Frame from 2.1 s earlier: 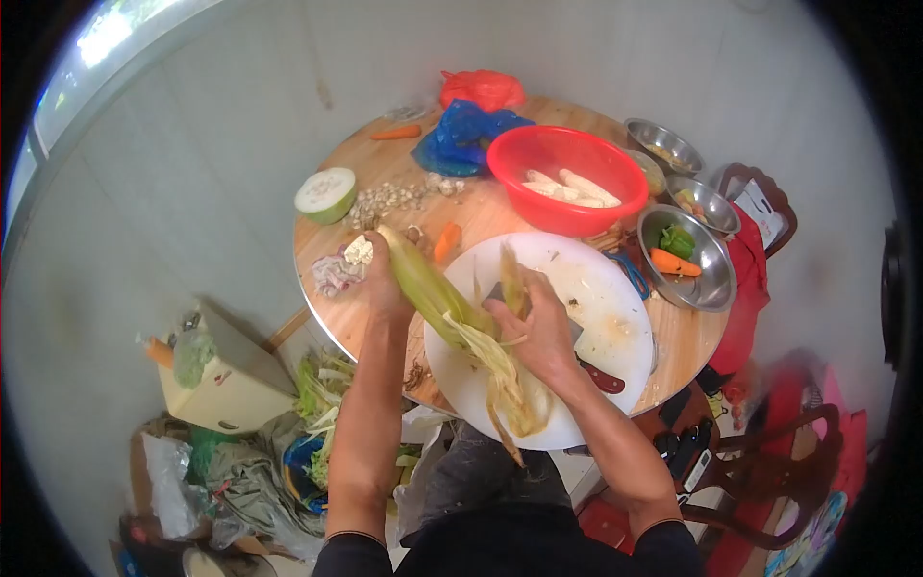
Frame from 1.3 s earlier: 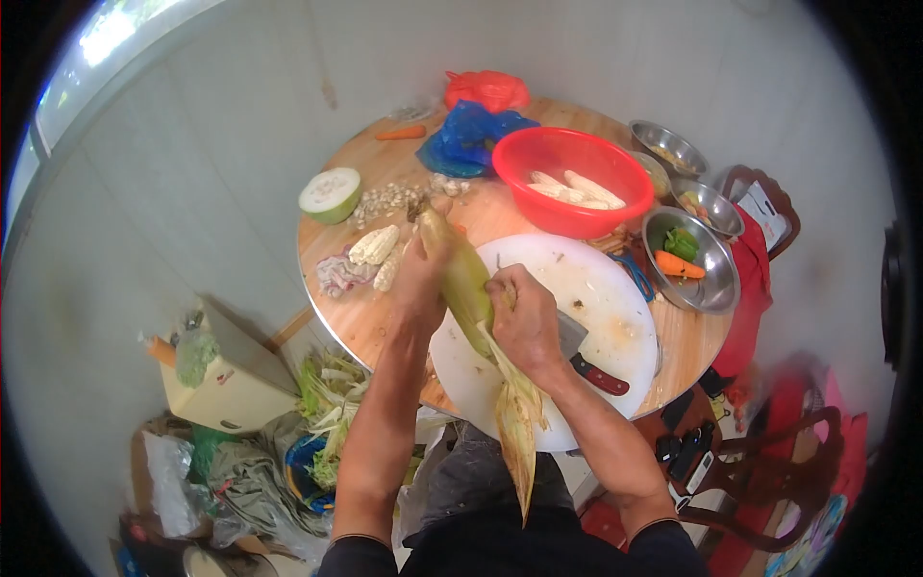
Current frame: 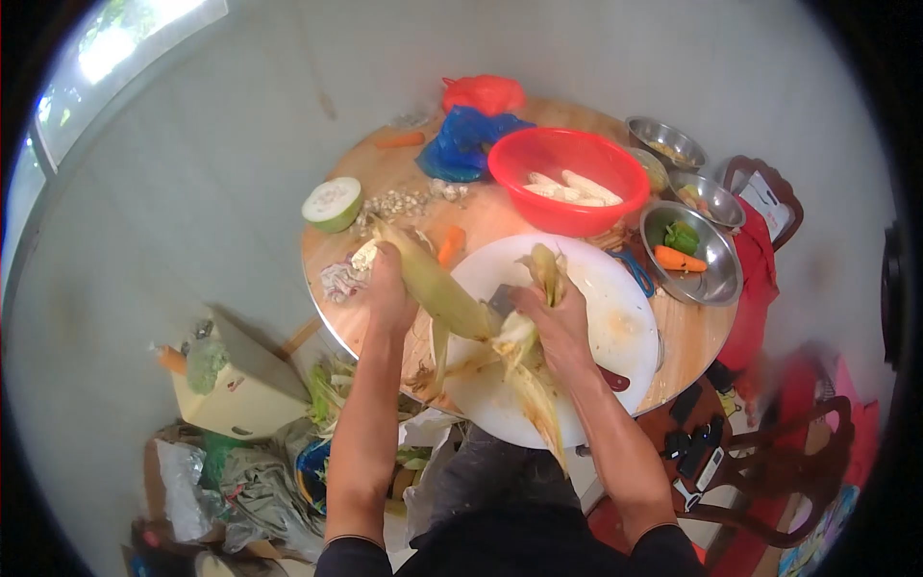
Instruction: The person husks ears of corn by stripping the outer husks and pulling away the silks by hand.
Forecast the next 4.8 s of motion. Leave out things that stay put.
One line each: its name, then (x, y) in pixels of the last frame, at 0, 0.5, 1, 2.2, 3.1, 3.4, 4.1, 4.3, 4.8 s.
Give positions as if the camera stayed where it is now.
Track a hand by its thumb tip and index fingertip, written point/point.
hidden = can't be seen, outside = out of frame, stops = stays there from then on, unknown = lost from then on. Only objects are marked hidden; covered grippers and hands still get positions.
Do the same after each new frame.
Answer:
ear of corn: (437, 288) (455, 286) (480, 299) (509, 294) (518, 294) (519, 292) (508, 291) (511, 284) (475, 271)
bunch of green outer corn husks: (531, 332) (471, 246) (474, 245) (551, 258) (556, 240) (556, 240) (541, 241) (561, 242) (534, 312)
left hand: (380, 238)/(409, 233) (406, 234)/(425, 212) (439, 232)/(459, 217) (474, 238)/(469, 210) (509, 256)/(500, 217) (507, 257)/(493, 219) (491, 252)/(477, 212) (492, 256)/(487, 219) (470, 235)/(460, 222)
right hand: (513, 290)/(521, 267) (450, 252)/(453, 228) (475, 254)/(475, 215) (530, 253)/(529, 237) (531, 247)/(541, 226) (537, 245)/(544, 227) (513, 246)/(526, 227) (540, 224)/(545, 213) (566, 237)/(549, 246)

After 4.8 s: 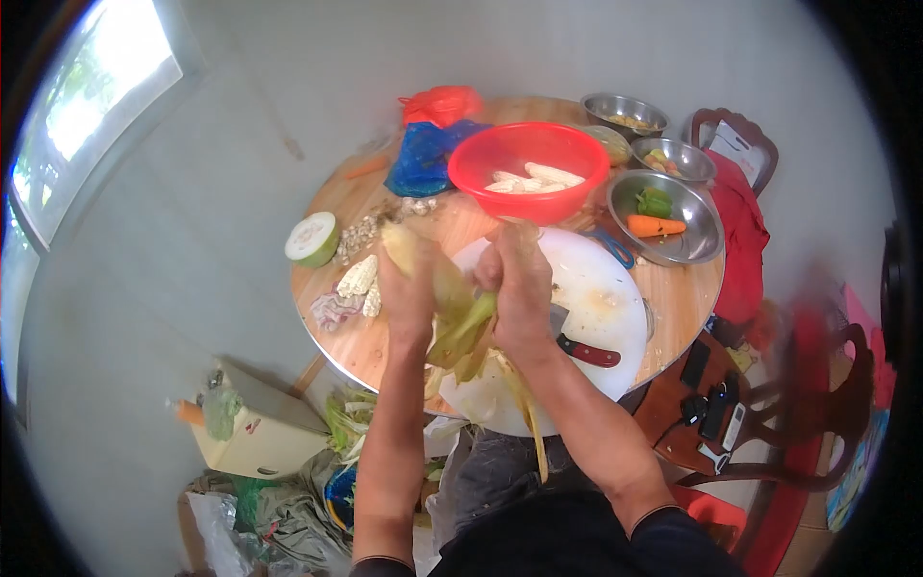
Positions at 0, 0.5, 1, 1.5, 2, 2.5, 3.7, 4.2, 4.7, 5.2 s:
ear of corn: (436, 277) (418, 295) (426, 285) (444, 283) (430, 280) (381, 294) (368, 300) (269, 322) (198, 380) (257, 362)
bunch of green outer corn husks: (490, 303) (537, 354) (478, 308) (482, 292) (479, 311) (533, 368) (478, 376) (421, 417) (312, 408) (313, 395)
left hand: (422, 244)/(414, 234) (368, 259)/(378, 246) (385, 255)/(407, 239) (420, 256)/(433, 242) (422, 256)/(412, 246) (324, 271)/(338, 264) (304, 264)/(319, 258) (220, 311)/(233, 305) (152, 376)/(160, 371) (209, 346)/(212, 339)
right hand: (506, 227)/(493, 239) (531, 306)/(523, 314) (444, 279)/(441, 259) (451, 245)/(452, 236) (501, 256)/(485, 263) (588, 310)/(576, 325) (449, 348)/(472, 356) (425, 381)/(456, 391) (320, 373)/(325, 369) (335, 358)/(345, 329)

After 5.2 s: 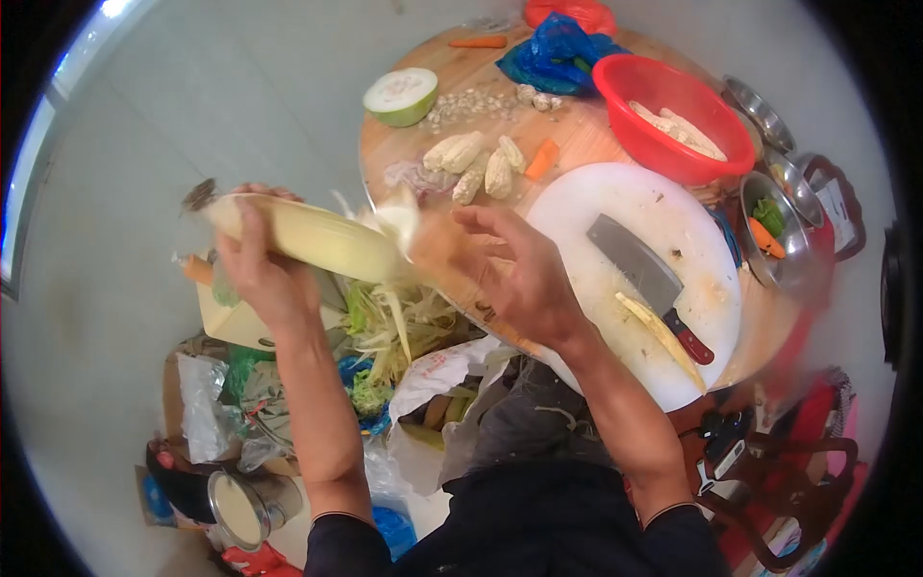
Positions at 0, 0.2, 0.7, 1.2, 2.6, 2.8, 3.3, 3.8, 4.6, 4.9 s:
ear of corn: (314, 238) (406, 235) (502, 195) (642, 211) (626, 205) (640, 234) (567, 224) (538, 220) (593, 207) (603, 195)
corn stalk end with pale inner husks: hidden hidden hidden hidden hidden hidden hidden (601, 315) (629, 363) (621, 361)
left hand: (241, 203)/(248, 192) (327, 174)/(352, 154) (499, 202)/(522, 168) (661, 262)/(631, 190) (652, 232)/(630, 180) (659, 259)/(646, 197) (560, 162)/(570, 179) (513, 149)/(533, 158) (583, 157)/(600, 145) (635, 230)/(607, 164)
right hand: (452, 261)/(465, 219) (454, 311)/(479, 236) (531, 301)/(545, 252) (680, 181)/(684, 145) (696, 267)/(700, 268) (718, 238)/(707, 238) (658, 278)/(649, 283) (647, 372)/(648, 368) (588, 299)/(610, 249) (608, 280)/(636, 232)

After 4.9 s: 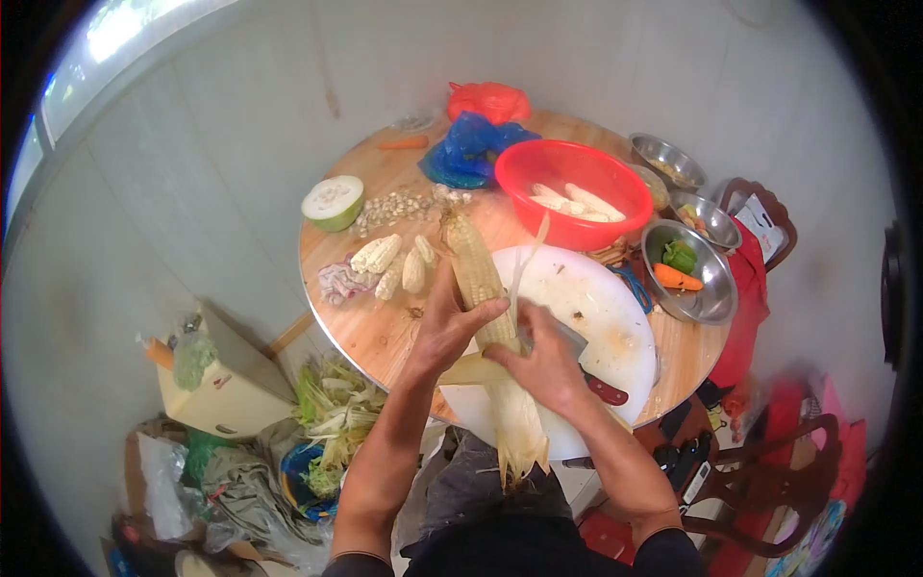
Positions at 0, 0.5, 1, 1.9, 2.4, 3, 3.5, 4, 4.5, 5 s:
ear of corn: (477, 281) (519, 292) (539, 290) (513, 293) (489, 280) (461, 288) (488, 281) (477, 291) (505, 297) (510, 301)
corn stalk end with pale inner husks: (512, 411) (514, 406) (517, 409) (510, 396) (495, 380) (492, 384) (496, 388) (492, 393) (512, 400) (515, 414)
left hand: (505, 305)/(482, 255) (544, 324)/(530, 272) (561, 327)/(547, 273) (529, 326)/(516, 263) (478, 261)/(489, 253) (434, 252)/(459, 245) (480, 257)/(478, 238) (460, 255)/(472, 246) (465, 262)/(500, 252) (518, 297)/(504, 250)
right hand: (493, 348)/(517, 305) (518, 240)/(528, 214) (554, 229)/(553, 228) (580, 230)/(566, 240) (585, 252)/(572, 269) (547, 396)/(540, 402) (549, 333)/(551, 309) (525, 403)/(508, 396) (526, 296)/(531, 277) (548, 287)/(544, 289)

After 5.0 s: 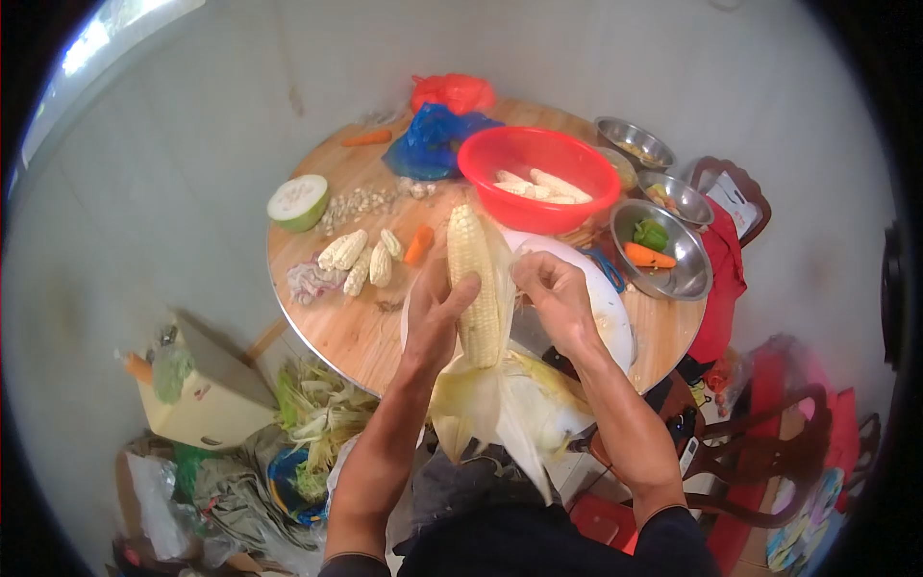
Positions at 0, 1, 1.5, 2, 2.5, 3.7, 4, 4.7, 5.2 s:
ear of corn: (473, 286) (485, 269) (465, 266) (431, 256) (422, 258) (454, 277) (450, 266) (439, 279) (422, 281)
corn stalk end with pale inner husks: (487, 401) (488, 369) (475, 369) (456, 344) (458, 349) (474, 386) (478, 382) (506, 397) (516, 409)
left hand: (481, 281)/(465, 235) (477, 274)/(473, 229) (474, 275)/(463, 232) (426, 252)/(426, 227) (424, 241)/(426, 234) (416, 255)/(446, 233) (416, 253)/(442, 235) (391, 250)/(422, 235) (469, 290)/(458, 281)
right hand: (513, 270)/(510, 273) (500, 218)/(493, 204) (540, 216)/(520, 218) (520, 256)/(516, 266) (488, 362)/(505, 365) (478, 296)/(484, 275) (467, 334)/(478, 303) (473, 369)/(461, 343) (462, 371)/(467, 363)

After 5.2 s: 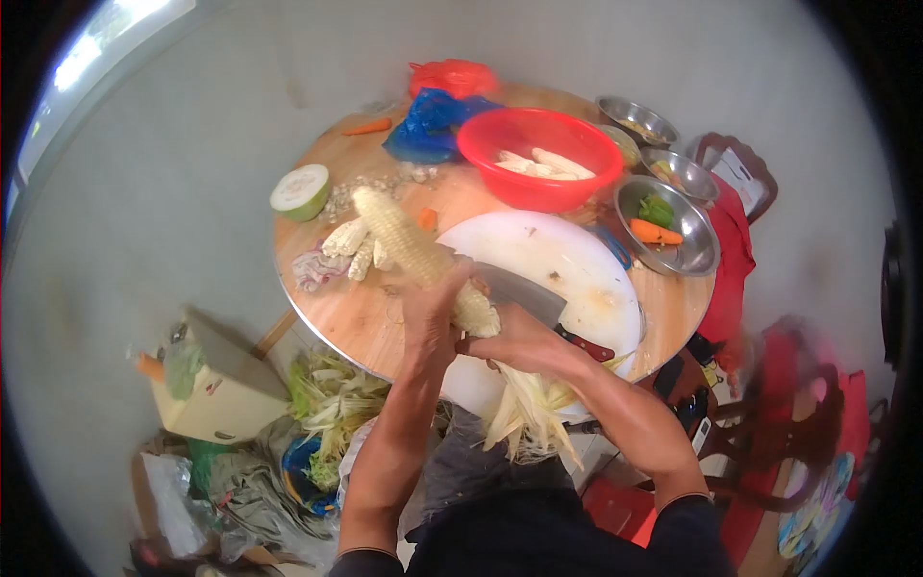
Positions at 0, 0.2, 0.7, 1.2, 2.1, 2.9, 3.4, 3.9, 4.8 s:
ear of corn: (423, 260) (417, 257) (389, 254) (366, 256) (397, 294) (404, 309) (408, 338) (334, 403) (323, 422)
corn stalk end with pale inner husks: (522, 387) (525, 382) (500, 365) (482, 355) (545, 327) (519, 299) (551, 291) (368, 297) (310, 335)
left hand: (468, 266)/(459, 258) (475, 269)/(460, 259) (436, 253)/(427, 248) (408, 251)/(404, 249) (440, 312)/(444, 266) (437, 308)/(428, 286) (428, 353)/(426, 320) (380, 412)/(355, 382) (360, 426)/(333, 404)
right hand: (467, 350)/(472, 341) (461, 337)/(464, 322) (434, 321)/(455, 317) (411, 317)/(440, 311) (488, 324)/(486, 298) (476, 293)/(478, 288) (501, 288)/(513, 279) (387, 281)/(393, 252) (321, 349)/(322, 312)

